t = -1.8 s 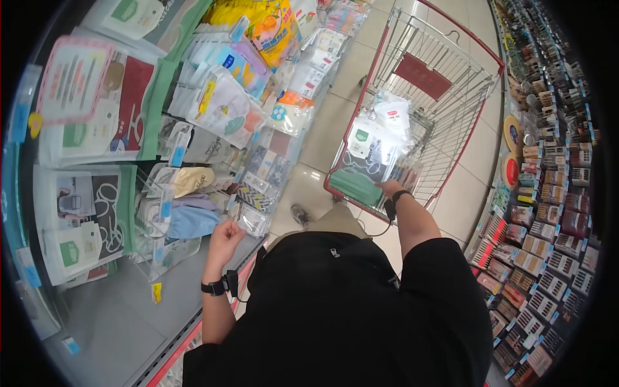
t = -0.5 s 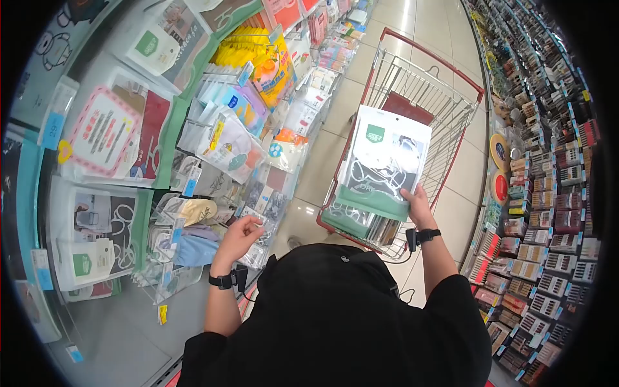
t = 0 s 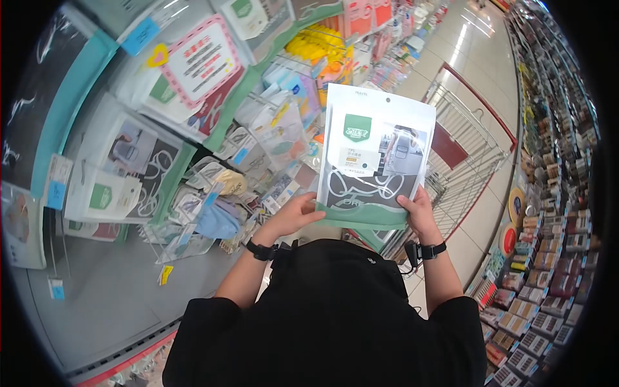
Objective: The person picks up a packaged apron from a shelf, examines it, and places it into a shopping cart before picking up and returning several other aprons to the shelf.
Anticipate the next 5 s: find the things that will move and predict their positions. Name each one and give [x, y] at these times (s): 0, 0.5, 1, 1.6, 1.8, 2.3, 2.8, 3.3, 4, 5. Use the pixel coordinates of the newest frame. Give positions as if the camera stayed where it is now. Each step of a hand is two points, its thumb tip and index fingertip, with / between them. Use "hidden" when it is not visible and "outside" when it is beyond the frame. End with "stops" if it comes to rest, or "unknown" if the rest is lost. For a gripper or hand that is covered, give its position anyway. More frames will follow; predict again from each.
packaged dark gray apron with white straps: [374, 158] [333, 158] [307, 171] [249, 180] [214, 189] [142, 206] [133, 198] [127, 165] [128, 160] [128, 160]
packaged dark gray apron with white straps: [375, 226] [375, 226] [375, 226] [375, 226] [375, 226] [375, 226] [375, 226] [375, 226] [379, 212] [384, 208]
left hand: [323, 214]/[326, 199] [310, 215]/[307, 200] [290, 219]/[289, 213] [249, 229]/[248, 225] [228, 238]/[227, 233] [175, 247]/[174, 239] [156, 231]/[156, 223] [137, 196]/[131, 195] [276, 243]/[269, 225] [296, 227]/[293, 214]
right hand: [398, 197]/[399, 179] [366, 194]/[364, 177] [346, 204]/[342, 191] [355, 220]/[357, 207] [353, 224]/[355, 209] [356, 217]/[354, 207] [359, 219]/[357, 210] [387, 225]/[392, 216] [384, 230]/[388, 233] [389, 218]/[394, 217]

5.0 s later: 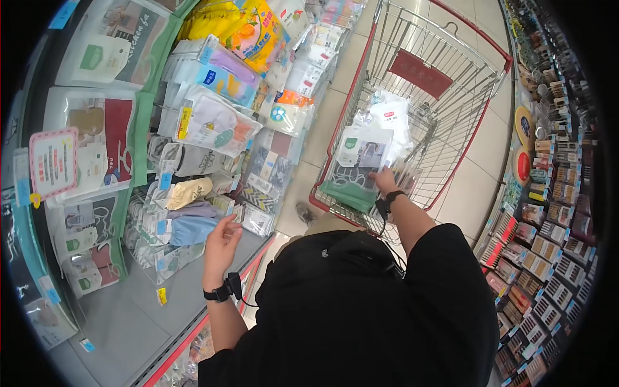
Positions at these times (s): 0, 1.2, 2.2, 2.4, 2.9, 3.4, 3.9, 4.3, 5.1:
packaged dark gray apron with white straps: [358, 166] [207, 204] [104, 256] [98, 250] [91, 229] stops
left hand: [240, 231]/[235, 218] [215, 249]/[212, 240] [135, 280]/[132, 274] [125, 270]/[122, 264] [116, 250]/[111, 250] [189, 247]/[187, 244] [224, 242]/[218, 248] [245, 245]/[240, 238] [251, 244]/[247, 235]
right hand: [369, 175]/[376, 171] [299, 190]/[299, 181] [358, 202]/[361, 200] [360, 206]/[361, 201] [355, 204]/[358, 206] [361, 197]/[368, 194] [365, 188]/[370, 191] [362, 182]/[367, 186] [364, 178]/[369, 179]

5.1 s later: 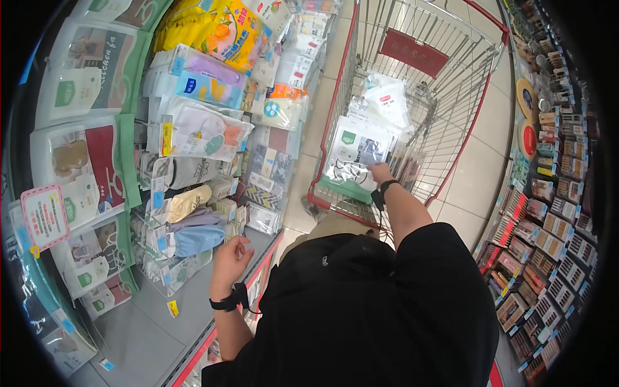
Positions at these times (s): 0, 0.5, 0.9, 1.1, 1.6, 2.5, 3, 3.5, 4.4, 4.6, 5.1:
packaged white apron with black straps: [355, 159] [355, 159] [380, 133] [374, 121] [241, 207] [110, 291] [107, 281] [96, 259] stops
packaged maroon apron: hidden hidden [348, 177] [348, 177] [348, 177] [348, 177] [348, 177] [348, 177] [348, 177] [356, 162] [356, 160]
left hand: [251, 252]/[246, 244] [249, 251]/[243, 241] [241, 252]/[235, 242] [242, 254]/[235, 238] [229, 256]/[220, 228] [130, 311]/[126, 304] [123, 299]/[121, 292] [112, 277]/[110, 278] [240, 264]/[232, 247] [247, 263]/[239, 248] [259, 261]/[253, 247]
right hand: [366, 168]/[371, 169] [368, 165]/[373, 162] [403, 145]/[401, 133] [402, 144]/[401, 123] [286, 219]/[277, 190] [339, 186]/[342, 185] [366, 182]/[367, 181] [379, 182]/[378, 178] [368, 179]/[370, 179] [367, 175]/[368, 176] [367, 164]/[368, 165]

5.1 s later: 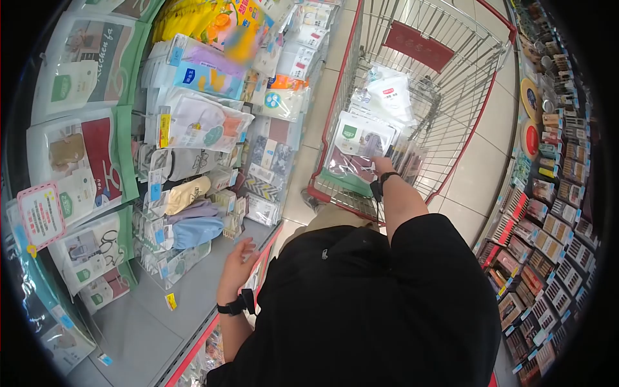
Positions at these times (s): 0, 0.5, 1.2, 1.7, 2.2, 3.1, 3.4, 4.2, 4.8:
packaged maroon apron: [358, 153] [358, 152] [369, 143] [249, 181] [161, 231] [128, 310] [127, 312] [108, 292] [108, 292]
left hand: [257, 254]/[251, 240] [253, 247]/[246, 232] [247, 216]/[244, 196] [238, 221]/[234, 199] [183, 268]/[179, 261] [154, 325]/[150, 324] [152, 322]/[147, 320] [141, 292]/[136, 298] [208, 251]/[204, 265]
right hand: [369, 158]/[369, 159] [372, 156]/[375, 154] [403, 156]/[401, 140] [294, 190]/[290, 159] [279, 187]/[270, 175] [302, 178]/[300, 172] [303, 179]/[301, 174] [316, 175]/[314, 172] [367, 171]/[372, 167]

